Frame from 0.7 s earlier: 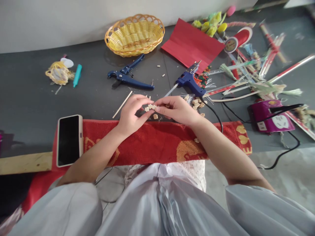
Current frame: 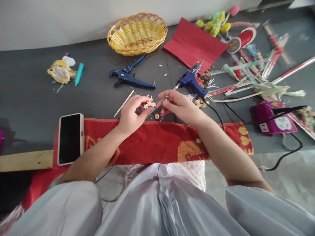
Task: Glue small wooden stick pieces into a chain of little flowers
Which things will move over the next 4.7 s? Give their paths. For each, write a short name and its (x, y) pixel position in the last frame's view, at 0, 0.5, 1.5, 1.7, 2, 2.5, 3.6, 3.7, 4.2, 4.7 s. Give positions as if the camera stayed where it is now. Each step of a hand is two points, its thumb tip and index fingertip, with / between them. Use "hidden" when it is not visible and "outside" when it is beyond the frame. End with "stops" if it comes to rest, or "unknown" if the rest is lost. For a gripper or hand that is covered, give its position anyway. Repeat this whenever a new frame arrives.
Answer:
single small wooden flower: hidden hidden (157, 107) (158, 106) (159, 106) (160, 104) (159, 99) stops
right hand: (160, 103)/(159, 98) (158, 102)/(157, 100) (152, 113)/(157, 107) (151, 113)/(158, 105) (152, 111)/(159, 105) (155, 108)/(160, 103) (156, 106)/(155, 98) stops

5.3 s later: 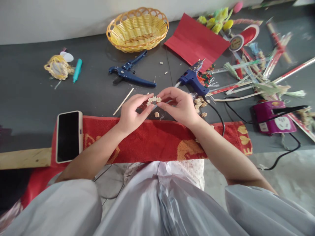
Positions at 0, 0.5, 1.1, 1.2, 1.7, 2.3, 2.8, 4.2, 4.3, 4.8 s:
left hand: (153, 105)/(154, 95) (150, 104)/(151, 94) (149, 104)/(152, 95) (149, 104)/(152, 95) (148, 104)/(153, 94) (149, 104)/(153, 94) (149, 104)/(153, 94) (150, 104)/(148, 100) stops

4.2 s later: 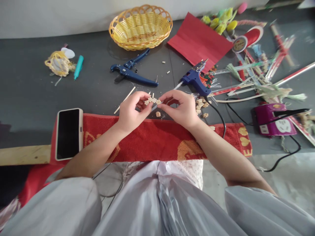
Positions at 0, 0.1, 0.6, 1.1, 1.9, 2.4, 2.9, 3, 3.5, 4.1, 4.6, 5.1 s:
left hand: (152, 103)/(150, 99) (152, 104)/(150, 99) (154, 104)/(151, 97) (153, 103)/(151, 98) (151, 105)/(153, 95) (151, 105)/(153, 96) (151, 104)/(154, 94) stops

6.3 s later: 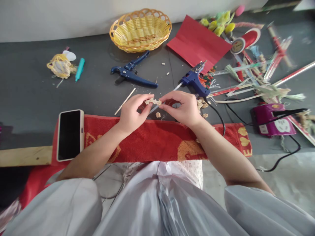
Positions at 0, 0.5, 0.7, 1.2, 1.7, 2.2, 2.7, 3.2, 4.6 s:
single small wooden flower: (159, 103) (159, 104) (159, 106) (159, 106) (160, 105) (159, 104) (158, 104) (159, 104) (165, 100)

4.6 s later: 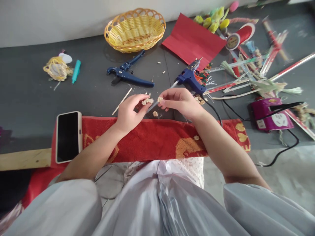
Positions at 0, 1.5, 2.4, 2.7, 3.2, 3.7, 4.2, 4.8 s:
single small wooden flower: (160, 99) (156, 105) stops
left hand: (149, 104)/(149, 97) (152, 107)/(151, 104) stops

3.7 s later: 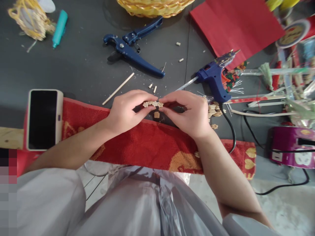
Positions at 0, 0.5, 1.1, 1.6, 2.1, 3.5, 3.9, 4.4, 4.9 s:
left hand: (154, 106)/(157, 100) (153, 106)/(155, 100) (154, 106)/(157, 101) (153, 107)/(158, 85) (154, 107)/(157, 89) (153, 105)/(154, 100) (153, 106)/(154, 101) (153, 107)/(155, 96) (153, 108)/(155, 96)
right hand: (164, 107)/(158, 105) (163, 107)/(157, 107) (162, 109)/(159, 107) (161, 111)/(162, 99) (161, 111)/(163, 102) (162, 108)/(162, 106) (162, 107)/(162, 106) (162, 108)/(161, 106) (163, 108)/(161, 108)

